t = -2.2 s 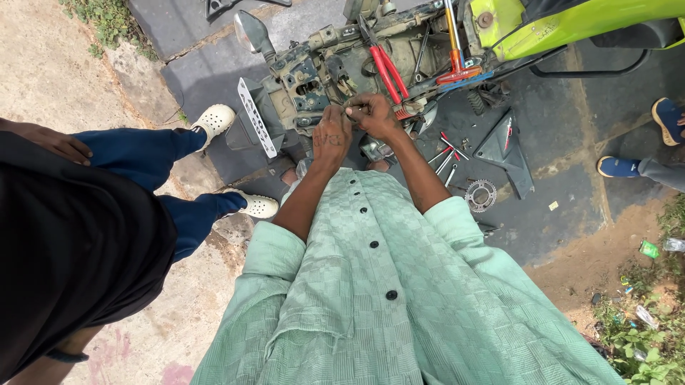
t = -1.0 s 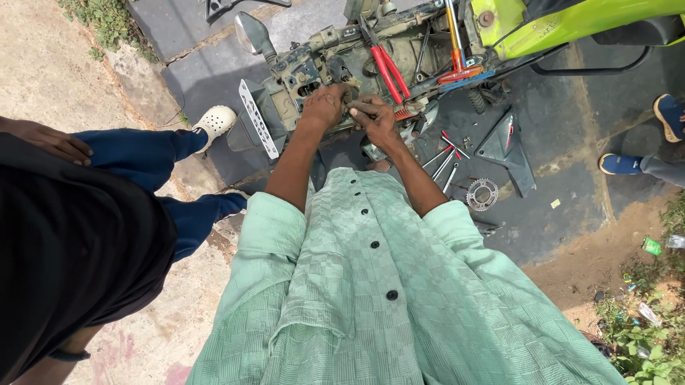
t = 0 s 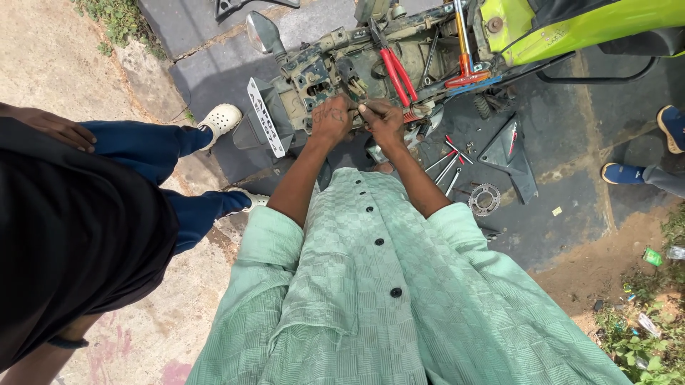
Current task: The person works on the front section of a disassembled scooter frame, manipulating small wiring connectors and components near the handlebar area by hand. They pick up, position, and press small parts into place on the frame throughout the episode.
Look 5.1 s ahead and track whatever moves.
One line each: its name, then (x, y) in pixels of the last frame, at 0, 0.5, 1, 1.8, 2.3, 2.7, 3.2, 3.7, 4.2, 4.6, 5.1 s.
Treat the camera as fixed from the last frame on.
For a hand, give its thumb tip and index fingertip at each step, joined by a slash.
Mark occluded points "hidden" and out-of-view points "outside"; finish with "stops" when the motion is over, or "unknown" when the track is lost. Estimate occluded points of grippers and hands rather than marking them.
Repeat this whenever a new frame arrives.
wire bundle with connectors and black rubber sleeve: (353, 88) (364, 96) (365, 92) (357, 98) stops
left hand: (355, 112)/(352, 107) (365, 86)/(369, 83) (363, 79)/(362, 78) (353, 84)/(351, 86) (359, 84)/(356, 88) (357, 89)/(357, 94) (351, 89)/(348, 91) (354, 91)/(356, 92) (351, 86)/(354, 91) stops

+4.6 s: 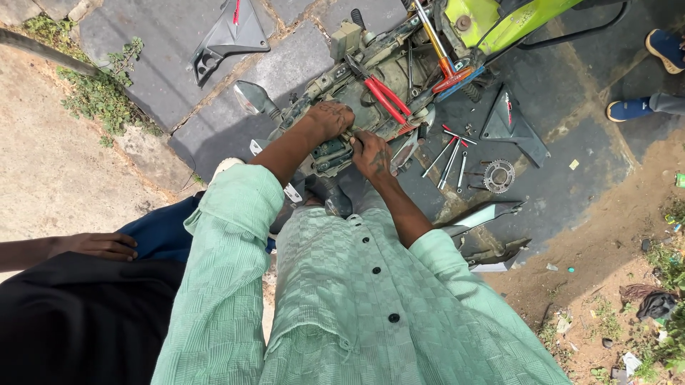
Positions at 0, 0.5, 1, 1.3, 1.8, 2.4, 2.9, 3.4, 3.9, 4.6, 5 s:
wire bundle with connectors and black rubber sleeve: (348, 133) (348, 134) (347, 132) (347, 132) (347, 128) (344, 119) (335, 128) (343, 123) (345, 123) (332, 117) (337, 123)
left hand: (345, 121)/(342, 119) (343, 120)/(342, 125) (340, 121)/(342, 122) (342, 121)/(341, 120) (341, 120)/(354, 116) (340, 147)/(334, 125) (358, 144)/(353, 144) (358, 126)/(347, 133) (363, 129)/(350, 134) (340, 136)/(329, 127) (342, 140)/(348, 134)
right hand: (353, 139)/(355, 133) (352, 138)/(354, 135) (351, 143)/(357, 136) (353, 138)/(357, 135) (356, 135)/(359, 130) (350, 119)/(342, 94) (321, 123)/(341, 111) (336, 112)/(338, 116) (324, 112)/(326, 110) (338, 96)/(338, 90) (353, 147)/(353, 134)

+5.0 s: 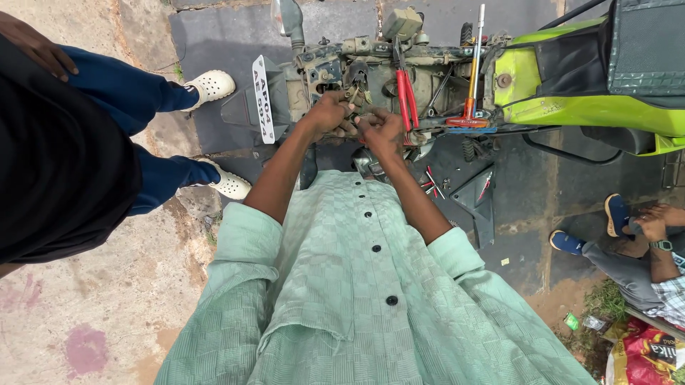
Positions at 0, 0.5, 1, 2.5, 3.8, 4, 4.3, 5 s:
left hand: (352, 107)/(360, 106) (346, 101)/(347, 87) (345, 107)/(357, 99) (351, 110)/(348, 99) (355, 104)/(351, 103) (357, 116)/(361, 109) (357, 106)/(357, 102) (360, 89)/(366, 81)
right hand: (357, 119)/(364, 108) (366, 113)/(368, 109) (368, 111)/(368, 108) (367, 109)/(375, 93) (365, 99)/(366, 95) (364, 104)/(363, 103) (360, 117)/(361, 108) (361, 117)/(361, 117)

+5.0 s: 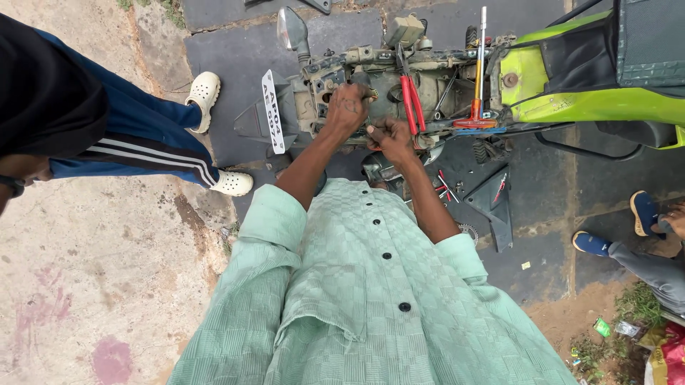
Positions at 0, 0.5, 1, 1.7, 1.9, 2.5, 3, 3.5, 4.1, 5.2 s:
wire bundle with connectors and black rubber sleeve: (367, 93) (361, 95) (361, 96) (364, 106) (363, 105) (363, 105) (362, 103) (363, 103) (353, 101) (361, 99)
left hand: (367, 101)/(372, 93) (367, 111)/(362, 126) (361, 109)/(364, 117) (363, 144)/(356, 144) (368, 148)/(364, 144) (371, 150)/(368, 147) (362, 155)/(366, 155) (362, 96)/(371, 86) (340, 102)/(339, 95) (351, 94)/(353, 93)
right hand: (369, 128)/(369, 129) (376, 117)/(371, 120) (377, 137)/(377, 122) (380, 126)/(382, 117) (375, 123)/(377, 117) (377, 124)/(378, 120) (356, 124)/(365, 116) (363, 125)/(362, 118) (360, 121)/(363, 107) (374, 117)/(372, 110)

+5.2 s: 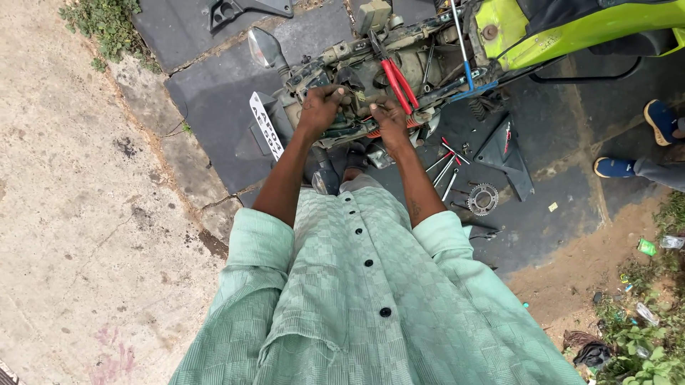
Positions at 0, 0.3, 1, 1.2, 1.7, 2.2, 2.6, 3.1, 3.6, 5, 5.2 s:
left hand: (342, 90)/(344, 89) (336, 94)/(341, 86) (352, 103)/(353, 95) (353, 108)/(354, 95) (355, 101)/(347, 99) (334, 89)/(340, 83) (336, 101)/(339, 88) (331, 97)/(337, 88) (356, 126)/(347, 107) (367, 124)/(364, 116) (366, 124)/(364, 115)

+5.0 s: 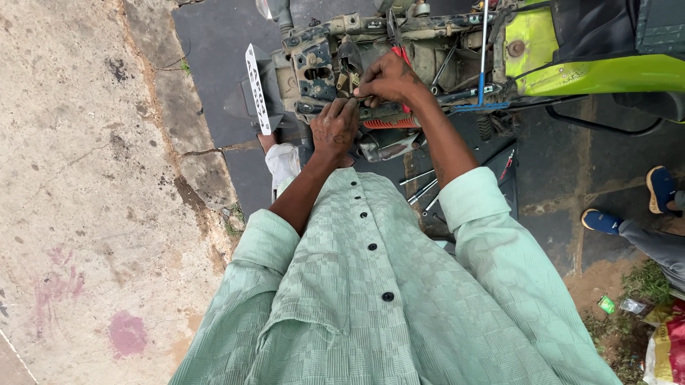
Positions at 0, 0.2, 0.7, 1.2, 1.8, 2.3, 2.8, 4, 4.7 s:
left hand: (355, 109)/(354, 99) (354, 108)/(353, 99) (351, 110)/(353, 98) (349, 114)/(355, 97) (345, 111)/(353, 99) (349, 103)/(343, 96) (347, 102)/(346, 97) (352, 74)/(352, 83) (355, 77)/(353, 85)
right hand: (358, 90)/(361, 90) (359, 94)/(361, 96) (368, 109)/(361, 90) (367, 97)/(365, 91) (374, 100)/(371, 97) (349, 109)/(353, 97) (350, 117)/(347, 110) (348, 112)/(350, 107) (356, 99)/(357, 101)

